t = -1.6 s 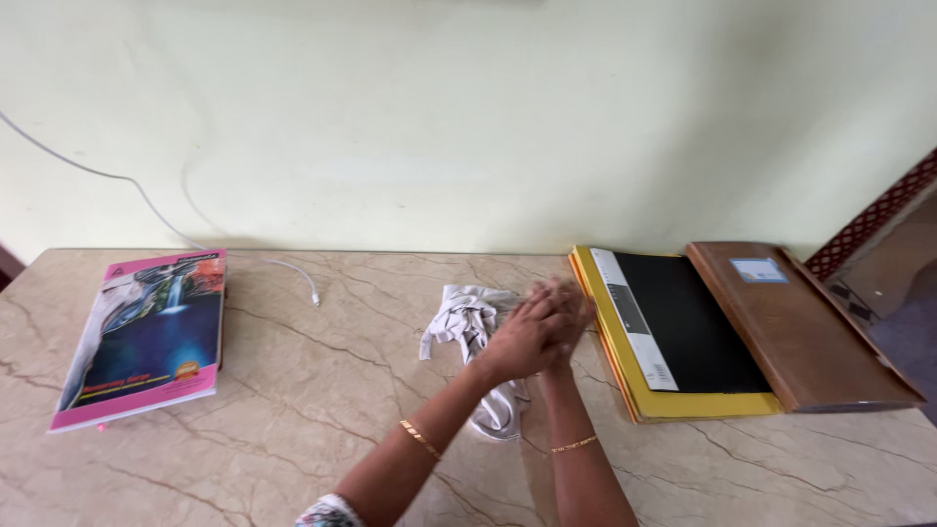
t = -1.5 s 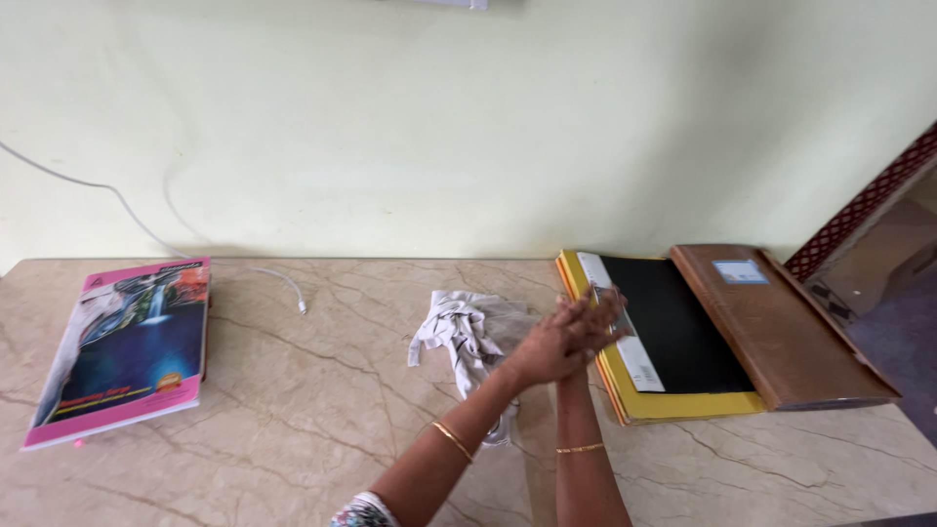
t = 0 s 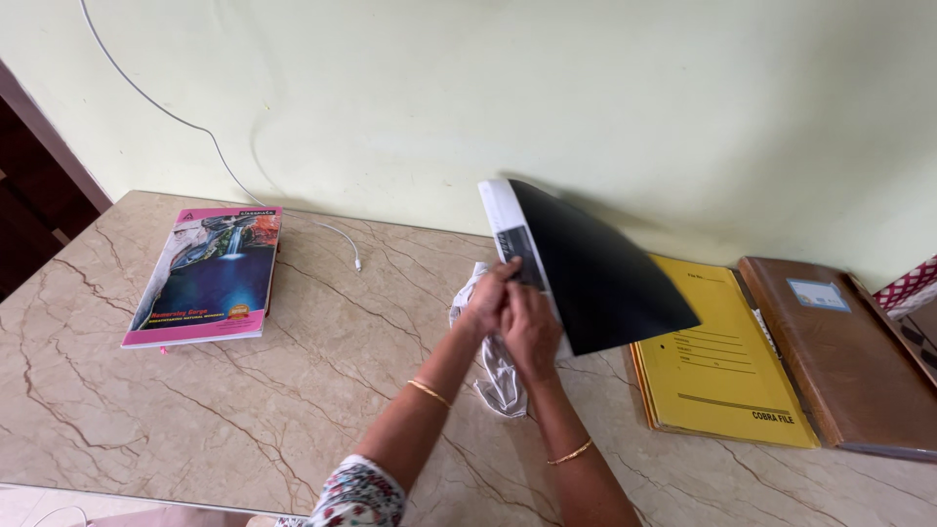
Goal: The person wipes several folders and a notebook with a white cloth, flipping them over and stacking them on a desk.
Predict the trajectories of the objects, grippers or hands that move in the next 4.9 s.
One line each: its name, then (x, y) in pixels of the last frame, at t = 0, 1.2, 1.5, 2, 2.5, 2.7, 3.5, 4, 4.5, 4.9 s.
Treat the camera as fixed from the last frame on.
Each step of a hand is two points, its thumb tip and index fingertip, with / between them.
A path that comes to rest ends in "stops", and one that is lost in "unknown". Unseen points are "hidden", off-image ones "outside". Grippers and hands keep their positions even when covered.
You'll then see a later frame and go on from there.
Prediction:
black folder with white spine: (581, 274) (388, 320) (386, 319) (397, 287) (384, 316) (375, 312) (415, 297) (394, 292) (431, 262) (515, 279)
white cloth: (490, 348) (521, 314) (515, 294) (335, 311) (367, 251) (403, 246) (353, 336) (463, 297) (455, 352) (580, 269)
left hand: (518, 259)/(524, 265) (350, 294)/(363, 278) (357, 285)/(372, 273) (350, 259)/(388, 276) (369, 272)/(383, 265) (370, 292)/(375, 257) (379, 287)/(384, 261) (369, 277)/(379, 248) (379, 271)/(377, 249) (466, 308)/(474, 310)
right hand: (510, 300)/(512, 284) (530, 320)/(546, 300) (538, 309)/(552, 295) (371, 336)/(363, 300) (388, 275)/(390, 253) (418, 262)/(430, 247) (382, 379)/(384, 343) (475, 318)/(491, 296) (509, 298)/(504, 289) (519, 298)/(514, 288)

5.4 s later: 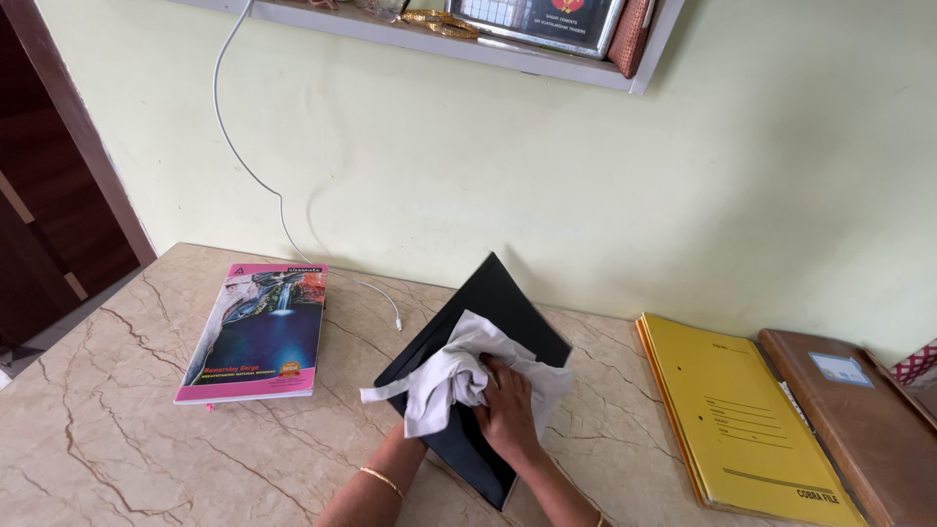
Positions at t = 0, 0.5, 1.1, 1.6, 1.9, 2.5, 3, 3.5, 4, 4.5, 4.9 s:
black folder with white spine: (476, 388) (492, 402) (495, 391) (515, 382) (499, 397) (464, 358) (465, 349) (508, 380) (509, 410) (494, 390) (510, 354)
white cloth: (468, 373) (515, 365) (556, 356) (486, 377) (546, 351) (563, 364) (585, 385) (605, 391) stops
left hand: (444, 341)/(477, 341) (445, 343)/(454, 341) (456, 347)/(468, 343) (463, 361)/(468, 335) (457, 362)/(470, 335) (415, 334)/(420, 313) (424, 323)/(435, 315) (497, 349)/(483, 357) (504, 367)/(511, 374) (482, 360)/(486, 352) (441, 349)/(435, 334)
right hand: (479, 401)/(480, 371) (507, 387)/(512, 360) (553, 377)/(562, 354) (486, 408)/(482, 374) (546, 371)/(553, 350) (547, 382)/(559, 362) (558, 370)/(577, 349) (520, 389)/(509, 368) (583, 346)/(541, 354) (542, 373)/(535, 351) (557, 364)/(556, 337)

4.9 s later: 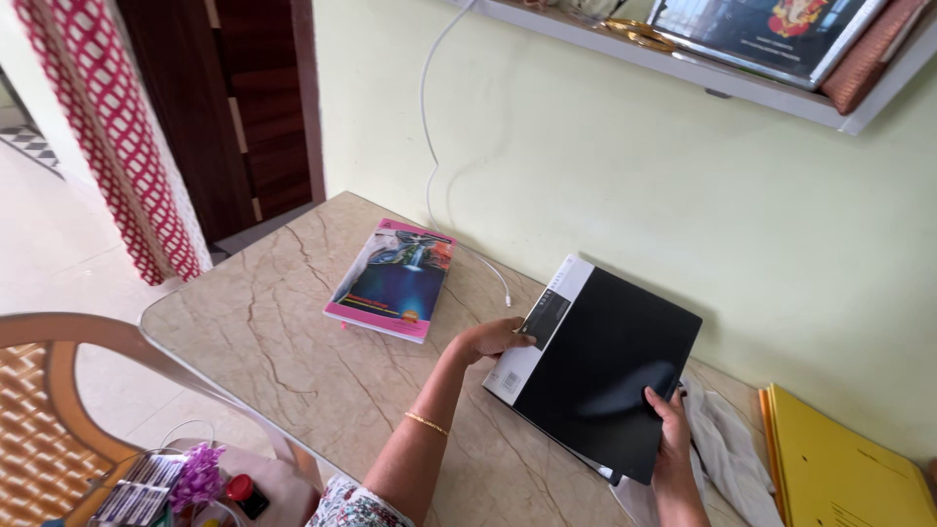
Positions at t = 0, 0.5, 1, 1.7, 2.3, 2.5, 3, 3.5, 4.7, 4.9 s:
black folder with white spine: (597, 366) (482, 330) (404, 290) (378, 278) stops
white cloth: (717, 446) (717, 446) (717, 446) (717, 446) (682, 450) (674, 447) (673, 438) (671, 438) (643, 426) (643, 428)
yellow Cobra file folder: (849, 471) (849, 471) (849, 471) (849, 471) (849, 471) (849, 471) (909, 501) (895, 506) (807, 435) (803, 448)
left hand: (530, 339)/(527, 323) (423, 310)/(428, 292) (314, 286)/(306, 268) (468, 330)/(470, 299) (667, 416)/(674, 415) (651, 408)/(659, 411) (647, 400)/(656, 404) (647, 399)/(657, 402) (649, 387)/(658, 398) (650, 387)/(659, 397)
right hand: (645, 392)/(651, 366) (524, 395)/(530, 368) (438, 336)/(445, 314) (485, 340)/(477, 333) (737, 444)/(761, 434) (755, 472)/(780, 467) (786, 475)/(780, 481) (800, 492)/(812, 491) (677, 436)/(695, 415) (684, 442)/(699, 424)

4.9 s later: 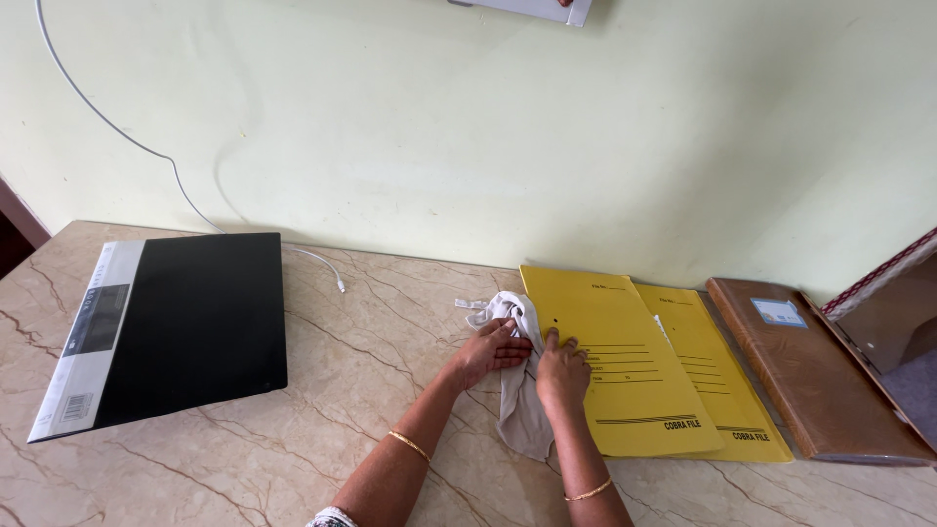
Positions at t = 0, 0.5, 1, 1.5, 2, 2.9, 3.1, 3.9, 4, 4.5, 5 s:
white cloth: (515, 359) (478, 314) (478, 314) (478, 314) (551, 348) (574, 332) (508, 317) (433, 268) (435, 268) (373, 289) (384, 356)
yellow Cobra file folder: (615, 359) (588, 356) (568, 349) (474, 322) (408, 347) (382, 348) (367, 347) (321, 333) (315, 328) (328, 336) (339, 358)
left hand: (509, 321)/(520, 324) (514, 318)/(522, 326) (481, 314)/(490, 312) (393, 282)/(408, 286) (347, 304)/(337, 287) (339, 303)/(332, 282) (334, 307)/(331, 285) (336, 307)/(338, 281) (336, 305)/(338, 281) (332, 303)/(337, 297) (323, 290)/(330, 286)
right hand: (551, 354)/(558, 332) (509, 363)/(514, 336) (479, 377)/(490, 352) (542, 315)/(544, 311) (497, 337)/(495, 340) (586, 318)/(607, 310) (513, 326)/(532, 307) (426, 277)/(436, 251) (427, 277)/(436, 252) (368, 310)/(374, 278) (368, 387)/(365, 353)

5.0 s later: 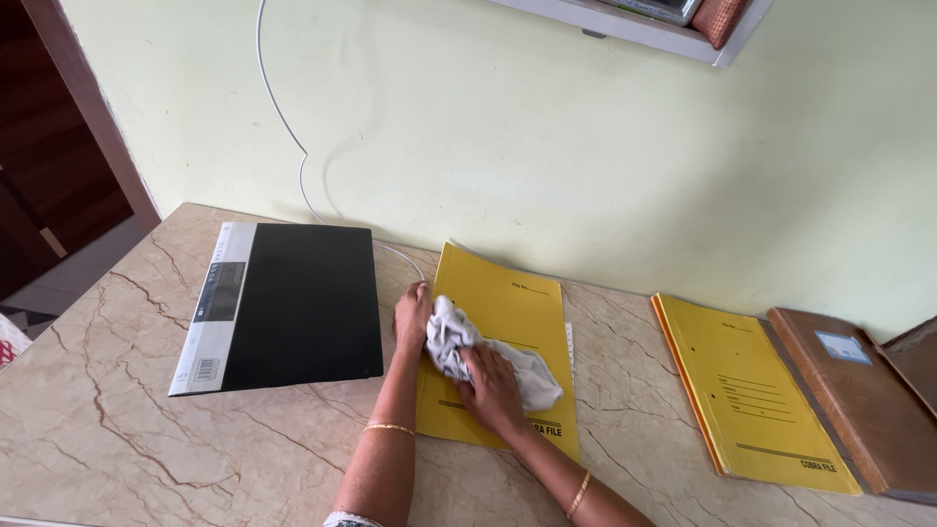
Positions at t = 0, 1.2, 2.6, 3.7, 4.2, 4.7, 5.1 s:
white cloth: (483, 356) (528, 287) (580, 343) (656, 363) (656, 363) (624, 342) (606, 321)
yellow Cobra file folder: (498, 356) (501, 351) (499, 351) (508, 336) (495, 349) (485, 363) (503, 379)
left hand: (423, 286)/(424, 282) (433, 302)/(429, 281) (437, 298)/(433, 283) (537, 356)/(527, 335) (516, 343)/(528, 333) (442, 295)/(468, 297) (466, 314)/(471, 306)
right hand: (463, 383)/(463, 351) (522, 302)/(534, 279) (584, 360)/(594, 335) (580, 415)/(552, 345) (518, 425)/(519, 364) (611, 359)/(625, 336) (603, 346)/(617, 329)

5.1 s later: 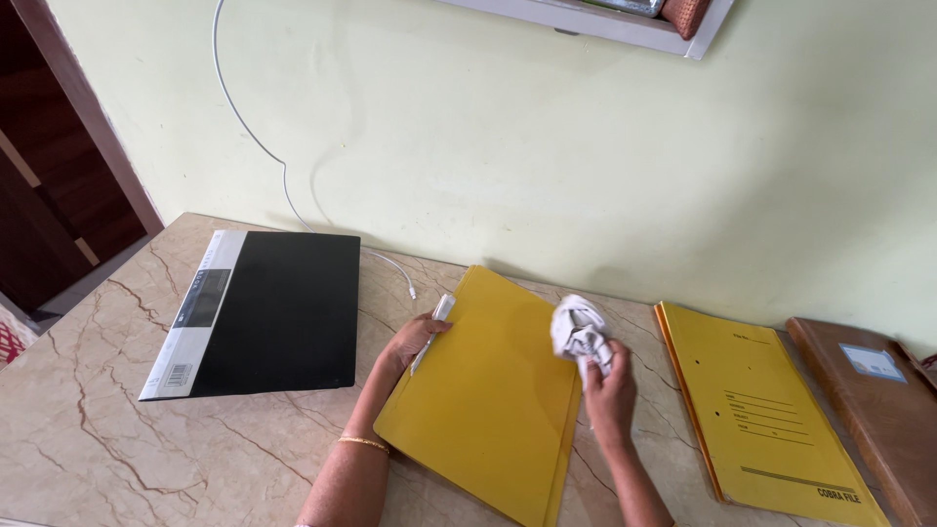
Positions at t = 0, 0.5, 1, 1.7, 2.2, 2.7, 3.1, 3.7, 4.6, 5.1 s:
white cloth: (583, 334) (488, 380) (550, 350) (466, 305) (532, 314) (488, 434) (495, 442) (564, 324) (564, 438) (620, 453)
yellow Cobra file folder: (488, 392) (492, 394) (495, 392) (503, 385) (506, 385) (503, 373) (509, 370) (502, 381) (501, 372) (496, 370)
left hand: (449, 325)/(457, 316) (447, 328)/(452, 315) (441, 314)/(454, 326) (447, 315)/(461, 316) (447, 311)/(461, 314) (444, 314)/(458, 318) (443, 314)/(458, 318) (443, 314)/(457, 313) (439, 312)/(453, 316) (435, 311)/(451, 314)
right hand: (591, 360)/(607, 343) (508, 411)/(503, 383) (543, 382)/(556, 354) (479, 323)/(489, 302) (538, 333)/(554, 310) (479, 466)/(488, 430) (488, 469)/(500, 434) (562, 338)/(580, 320) (575, 469)/(591, 435) (466, 476)/(477, 409)

